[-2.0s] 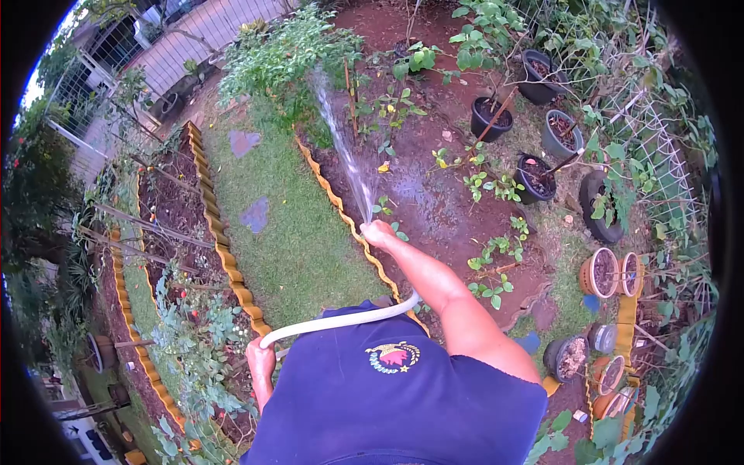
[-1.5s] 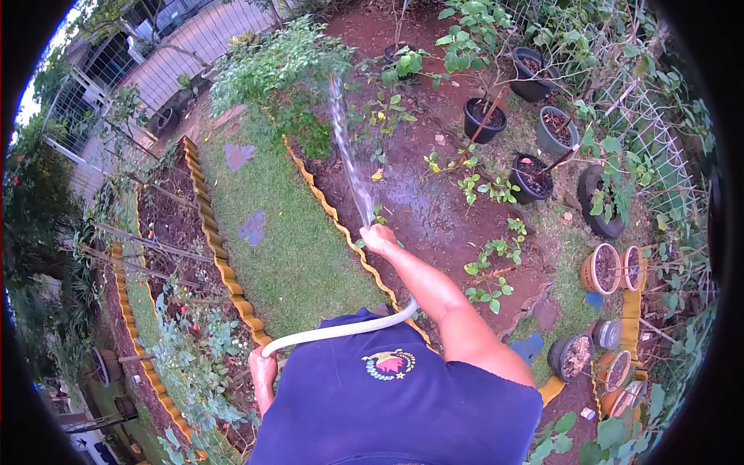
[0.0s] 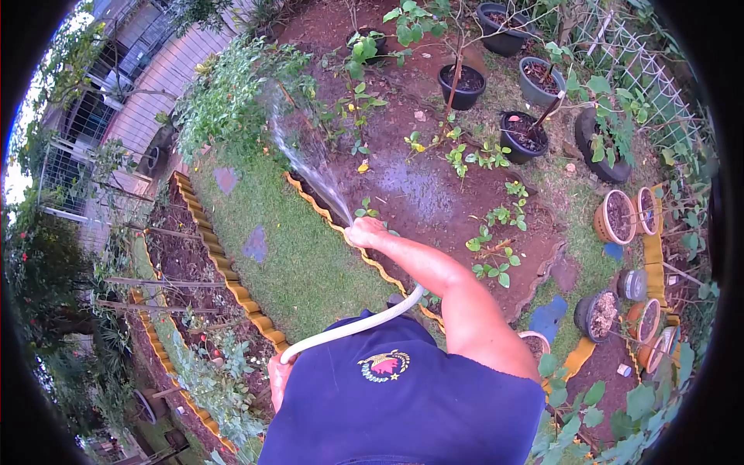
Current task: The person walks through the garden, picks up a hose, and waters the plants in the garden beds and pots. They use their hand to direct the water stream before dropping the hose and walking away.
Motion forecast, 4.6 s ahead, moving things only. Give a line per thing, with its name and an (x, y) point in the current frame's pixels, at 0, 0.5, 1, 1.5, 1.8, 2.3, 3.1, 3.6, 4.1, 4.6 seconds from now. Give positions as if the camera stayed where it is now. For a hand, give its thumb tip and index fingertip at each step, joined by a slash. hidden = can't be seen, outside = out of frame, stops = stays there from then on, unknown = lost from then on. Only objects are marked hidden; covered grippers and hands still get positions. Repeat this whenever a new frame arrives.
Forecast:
white garden hose: (363, 324) (364, 325) (370, 326) (372, 322) (369, 324) (368, 324) (370, 329) (370, 337) (368, 345) (371, 366)
left hand: (296, 356)/(294, 362) (298, 355)/(295, 362) (298, 353)/(297, 360) (302, 354)/(300, 362) (301, 355)/(299, 362) (303, 357)/(300, 364) (307, 358)/(303, 362) (309, 362)/(304, 368) (304, 372)/(300, 374) (306, 387)/(303, 392)
right hand: (352, 228)/(361, 231) (361, 220)/(370, 224) (372, 223)/(381, 227) (374, 213)/(385, 215) (365, 216)/(375, 220) (372, 213)/(383, 216) (360, 230)/(369, 230) (359, 231)/(368, 234) (357, 242)/(367, 242) (362, 248)/(376, 244)

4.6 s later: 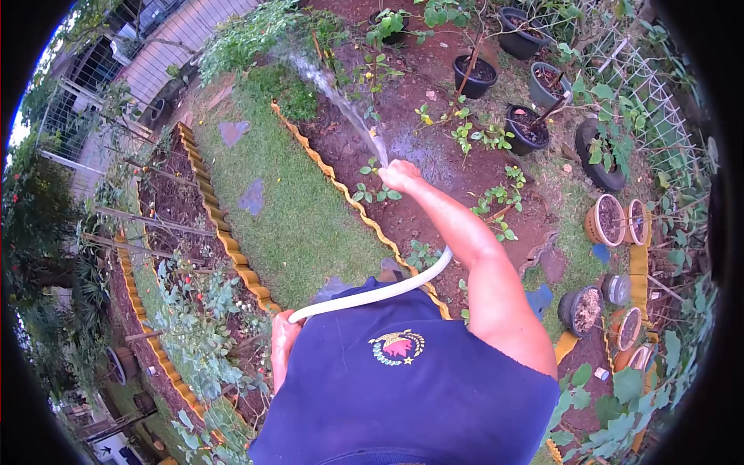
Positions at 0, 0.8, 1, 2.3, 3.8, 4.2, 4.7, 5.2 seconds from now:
white garden hose: (377, 295) (377, 328) (383, 326) (410, 302) (416, 302) (415, 299) (416, 306) (415, 307)
left hand: (302, 318)/(298, 324) (304, 341)/(300, 344) (309, 337)/(304, 342) (328, 318)/(324, 323) (336, 318)/(330, 322) (335, 321)/(332, 326) (336, 323)/(332, 327) (339, 327)/(335, 330)
right hand: (382, 171)/(393, 174) (395, 192)/(409, 194) (405, 193)/(416, 194) (410, 184)/(419, 189) (402, 189)/(412, 194) (401, 186)/(411, 190) (407, 196)/(414, 200) (402, 210)/(409, 212)

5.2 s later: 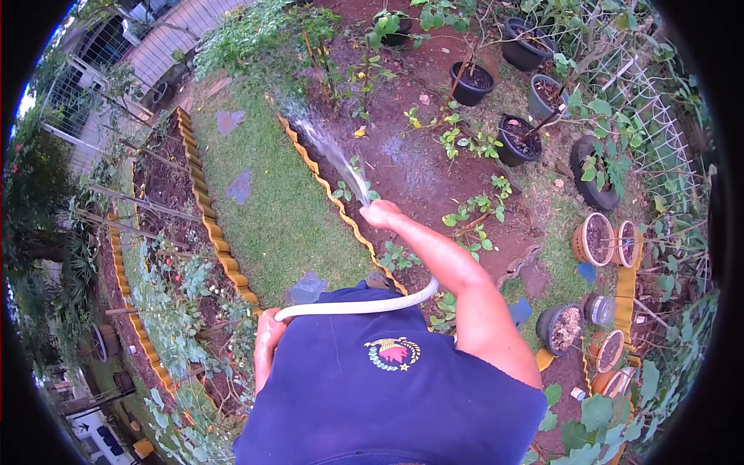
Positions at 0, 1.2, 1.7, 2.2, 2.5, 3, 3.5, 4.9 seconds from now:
white garden hose: (367, 307) (373, 305) (368, 283) (309, 306) (256, 304) (214, 274) (193, 238) (162, 200)
left hand: (291, 317)/(288, 321) (293, 314)/(289, 318) (296, 319)/(291, 325) (256, 345)/(267, 358) (234, 351)/(248, 363) (200, 325)/(211, 335) (192, 298)/(200, 305) (165, 251)/(171, 258)
right hand: (364, 209)/(373, 212) (385, 187)/(395, 192) (397, 182)/(403, 195) (216, 225)/(229, 223) (161, 243)/(173, 240) (147, 220)/(158, 219) (139, 195)/(146, 195) (126, 174)/(133, 172)

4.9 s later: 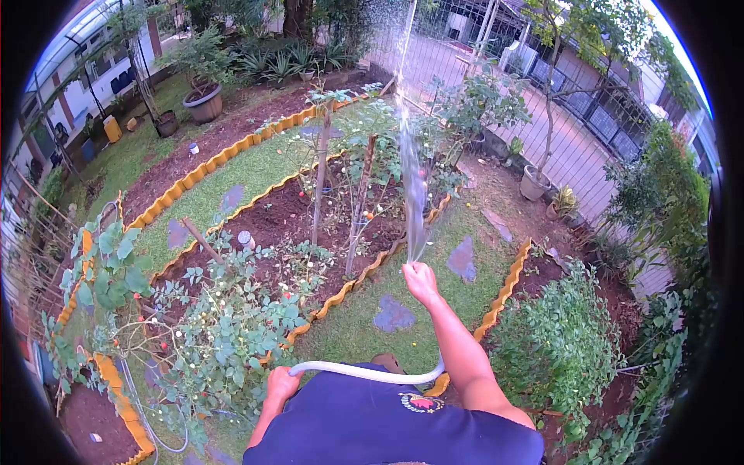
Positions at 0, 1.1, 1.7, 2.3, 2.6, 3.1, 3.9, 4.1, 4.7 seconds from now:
white garden hose: (374, 375) (439, 357) (451, 357) (451, 353) (449, 362) (447, 363) (439, 360) stops
left hand: (303, 372)/(296, 376) (365, 362)/(356, 366) (378, 362)/(369, 366) (377, 363)/(368, 368) (378, 372)/(370, 384) (374, 375)/(365, 389) (365, 369)/(356, 376) stops
right hand: (407, 265)/(410, 276) (457, 262)/(453, 269) (467, 264)/(463, 271) (466, 256)/(465, 264) (463, 260)/(465, 270) (459, 258)/(461, 267) (458, 262)/(457, 270) stops

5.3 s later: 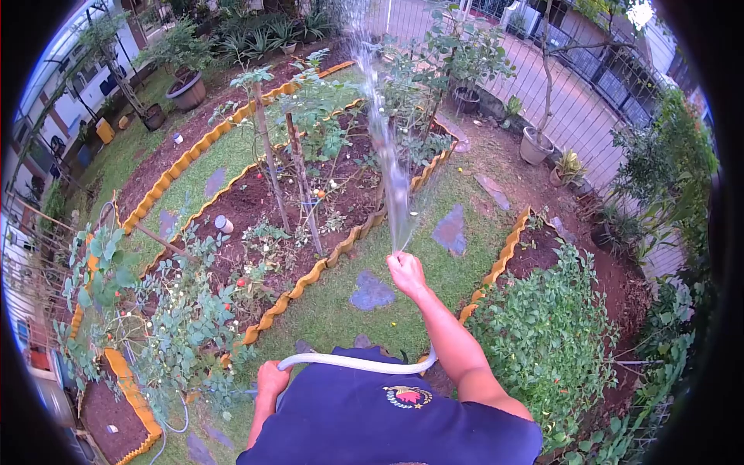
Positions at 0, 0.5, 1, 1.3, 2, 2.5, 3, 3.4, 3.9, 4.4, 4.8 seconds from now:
right hand: (390, 257)/(393, 265) (394, 261)/(395, 267) (397, 256)/(400, 264) (401, 255)/(404, 264) (401, 254)/(405, 265) (401, 256)/(404, 266) (397, 262)/(400, 271) (398, 266)/(398, 273) (397, 269)/(397, 274) (404, 263)/(405, 269) (400, 262)/(401, 268)

